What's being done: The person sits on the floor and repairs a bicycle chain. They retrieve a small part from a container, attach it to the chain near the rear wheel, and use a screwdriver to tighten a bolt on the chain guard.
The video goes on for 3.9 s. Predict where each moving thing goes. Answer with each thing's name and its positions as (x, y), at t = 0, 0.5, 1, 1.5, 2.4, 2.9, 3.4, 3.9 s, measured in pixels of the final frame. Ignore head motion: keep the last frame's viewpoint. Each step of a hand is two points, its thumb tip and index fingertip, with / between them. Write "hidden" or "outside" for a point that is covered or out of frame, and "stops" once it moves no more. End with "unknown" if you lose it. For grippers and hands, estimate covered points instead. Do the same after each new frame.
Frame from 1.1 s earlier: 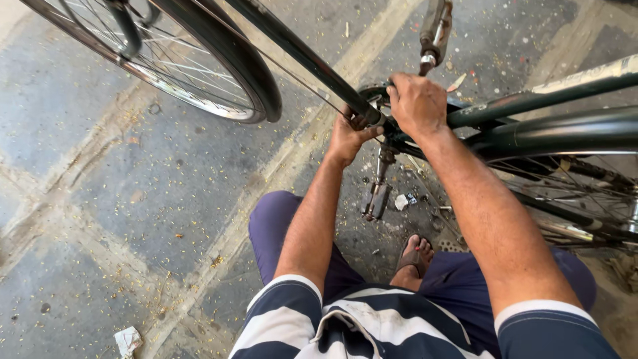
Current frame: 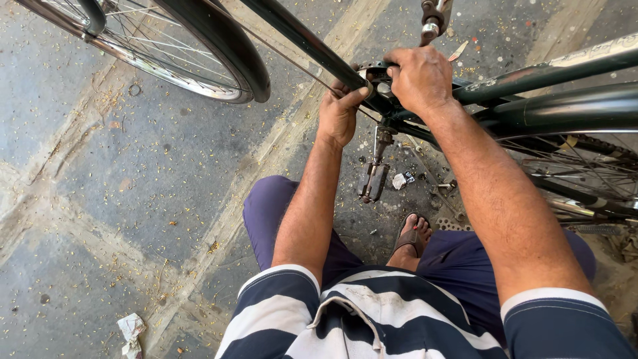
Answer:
left hand: (365, 91)/(357, 67) (364, 94)/(350, 63) (369, 97)/(350, 57) (356, 97)/(347, 59) (369, 95)/(361, 66) stops

